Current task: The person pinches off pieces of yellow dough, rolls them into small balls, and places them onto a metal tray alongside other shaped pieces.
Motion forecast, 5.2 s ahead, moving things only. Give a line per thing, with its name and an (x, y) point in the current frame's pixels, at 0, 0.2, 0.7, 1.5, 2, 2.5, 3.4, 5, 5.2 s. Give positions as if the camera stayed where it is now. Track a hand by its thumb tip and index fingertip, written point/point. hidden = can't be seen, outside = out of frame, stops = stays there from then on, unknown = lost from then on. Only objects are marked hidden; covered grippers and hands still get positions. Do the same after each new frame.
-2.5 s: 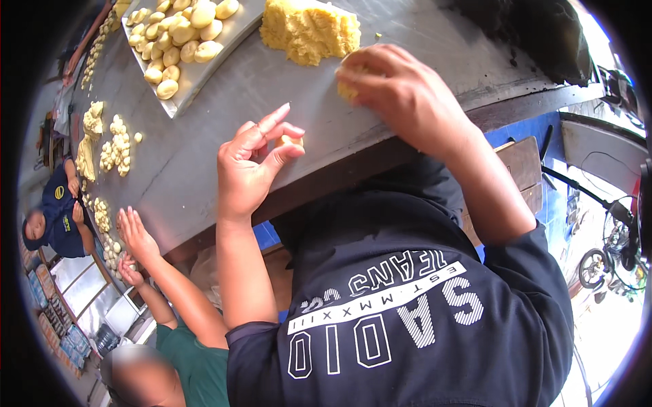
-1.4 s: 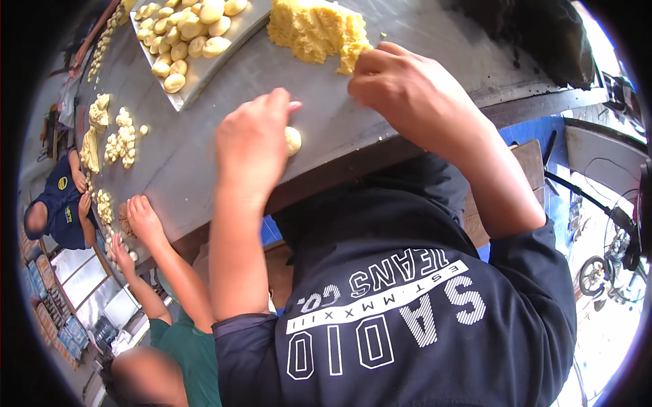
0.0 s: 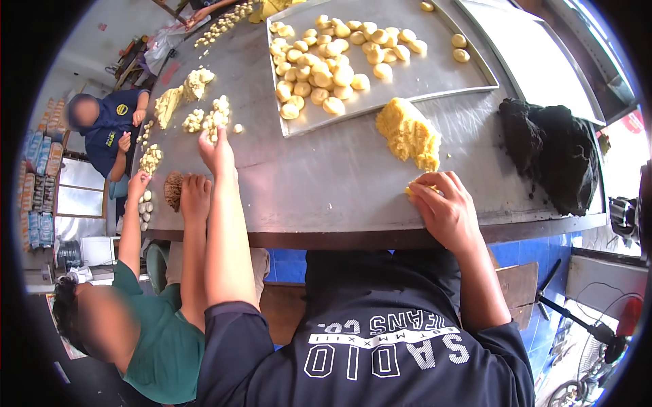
bunch of small pale dough pieces: (217, 118) (221, 112) (227, 120) (298, 156) (289, 161) (295, 166) stops
small pale dough piece: hidden hidden hidden hidden hidden (241, 168) (323, 187) (351, 195) (351, 198)
lump of yellow filling: (413, 189) (414, 190) (413, 192) (417, 189) (384, 191) (350, 194) hidden hidden hidden
left hand: (220, 123)/(208, 129) (229, 113)/(200, 129) (237, 106)/(229, 97) (306, 151)/(292, 137) (274, 184)/(258, 172) (241, 170)/(239, 159) (325, 187)/(328, 178) (355, 198)/(347, 184) (344, 181)/(339, 174)
right hand: (416, 200)/(414, 188) (419, 201)/(416, 190) (418, 200)/(416, 189) (426, 205)/(415, 197) (422, 178)/(413, 167) (357, 227)/(352, 219) (406, 196)/(413, 193) (414, 190)/(417, 185) (423, 196)/(427, 187)

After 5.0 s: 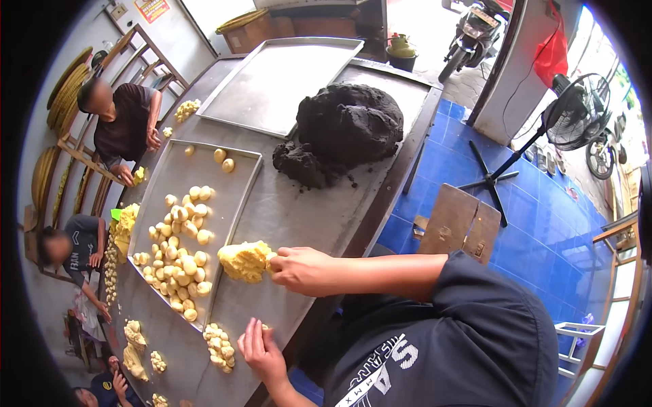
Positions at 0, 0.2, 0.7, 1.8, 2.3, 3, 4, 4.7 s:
lump of yellow filling: hidden hidden hidden (293, 277) (286, 274) (295, 265) (267, 329) (276, 328)
left hand: (271, 327)/(258, 324) (256, 323)/(250, 323) (274, 332)/(265, 329) (258, 303)/(252, 309) (280, 288)/(274, 291) (252, 332)/(251, 329) (284, 320)/(269, 324) (302, 326)/(281, 319)
right hand: (289, 285)/(288, 280) (297, 283)/(291, 276) (290, 287)/(290, 280) (300, 279)/(295, 272) (296, 277)/(285, 271) (311, 266)/(296, 265) (283, 336)/(270, 334) (283, 287)/(270, 286)

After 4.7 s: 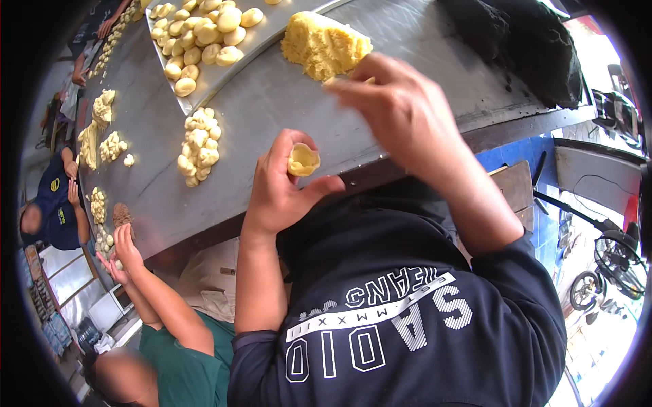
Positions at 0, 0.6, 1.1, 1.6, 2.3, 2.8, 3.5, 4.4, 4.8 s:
small pale dough piece: (303, 160) (285, 163) (294, 175) (308, 178) (312, 134) (261, 159) (288, 159) (284, 169) (287, 164)
lump of yellow filling: hidden hidden hidden hidden hidden hidden (341, 105) (380, 128) (352, 113)
left hand: (343, 179)/(314, 151) (276, 148)/(293, 153) (337, 183)/(306, 164) (349, 180)/(313, 171) (342, 135)/(334, 138) (272, 150)/(270, 144) (284, 165)/(280, 122) (284, 177)/(279, 166) (282, 134)/(272, 127)
right hand: (357, 111)/(339, 99) (362, 99)/(360, 94) (327, 164)/(317, 143) (325, 158)/(313, 132) (364, 86)/(356, 80) (322, 113)/(319, 112) (358, 108)/(352, 106) (403, 146)/(394, 139) (371, 128)/(351, 115)

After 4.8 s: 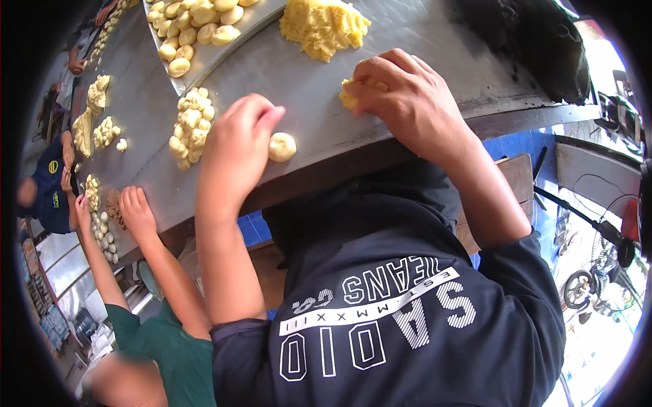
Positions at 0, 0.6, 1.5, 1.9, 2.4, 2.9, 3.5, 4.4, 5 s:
small pale dough piece: hidden hidden (272, 137) (272, 137) (271, 140) (271, 142) (298, 101) (301, 161) (266, 135)
lump of yellow filling: (352, 95) (357, 94) (364, 92) (371, 82) (373, 74) (380, 89) (300, 104) hidden hidden
left hand: (278, 115)/(268, 108) (195, 117)/(176, 101) (275, 140)/(273, 117) (283, 135)/(266, 121) (339, 91)/(319, 97) (264, 151)/(253, 144) (262, 115)/(269, 82) (348, 181)/(327, 147) (271, 113)/(289, 130)
right hand: (372, 110)/(351, 97) (371, 82)/(359, 70) (376, 116)/(367, 93) (382, 100)/(374, 83) (382, 79)/(378, 70) (389, 100)/(388, 78) (324, 123)/(309, 107) (311, 153)/(285, 111) (389, 94)/(383, 86)

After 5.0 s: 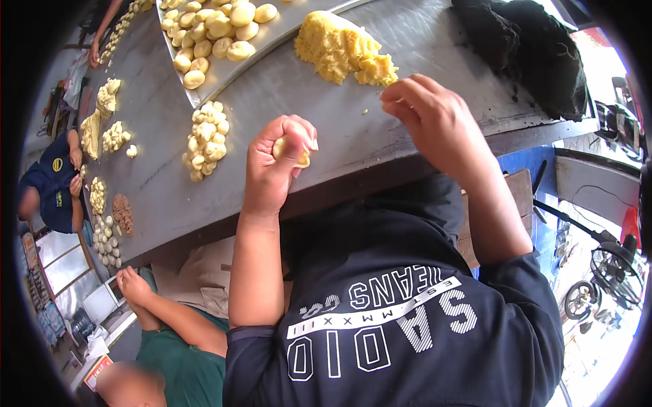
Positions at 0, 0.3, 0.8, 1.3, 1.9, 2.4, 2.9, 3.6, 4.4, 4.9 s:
small pale dough piece: (291, 152) (309, 149) (321, 180) (312, 170) (275, 171) (295, 142) (307, 159) (304, 161) (246, 53) hidden
lump of yellow filling: hidden hidden hidden (361, 82) (351, 113) (384, 102) (357, 116) (371, 102) (378, 119) (382, 108)
left hand: (291, 129)/(307, 146) (347, 169)/(321, 148) (357, 185)/(331, 169) (360, 186)/(331, 170) (317, 175)/(299, 177) (305, 153)/(303, 136) (300, 164)/(299, 126) (297, 168)/(288, 149) (225, 135)/(200, 111) (188, 147)/(178, 139)
right hand: (401, 115)/(396, 107) (369, 123)/(366, 115) (327, 168)/(327, 137) (383, 91)/(375, 86) (380, 128)/(366, 125) (401, 123)/(389, 116) (369, 137)/(352, 126) (388, 138)/(373, 126) (379, 138)/(377, 125) (385, 125)/(380, 113)

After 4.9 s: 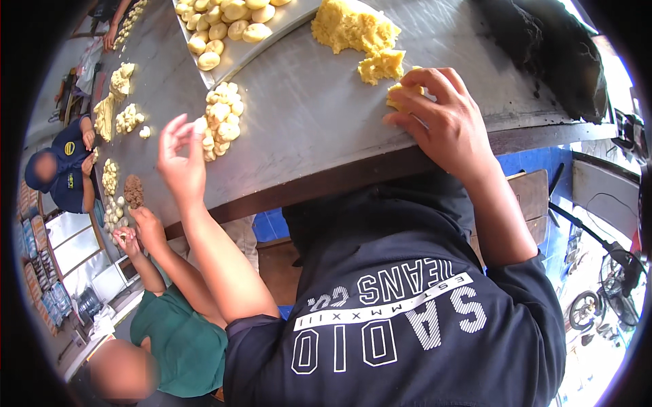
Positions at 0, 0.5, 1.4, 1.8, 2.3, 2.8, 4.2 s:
small pale dough piece: (201, 125) (303, 135) (301, 135) (301, 135) (326, 115) (324, 143) (319, 150)
lump of yellow filling: (400, 95) (389, 90) (398, 88) (413, 106) (333, 110) (328, 140) hidden
left hand: (201, 128)/(192, 120) (304, 148)/(294, 131) (366, 101)/(356, 107) (288, 131)/(276, 118) (295, 117)/(297, 91) (356, 142)/(334, 130) (364, 170)/(334, 139)
right hand: (403, 112)/(398, 100) (394, 109)/(391, 93) (396, 109)/(398, 102) (424, 120)/(422, 96) (348, 139)/(342, 123) (352, 169)/(330, 145) (366, 131)/(364, 103)

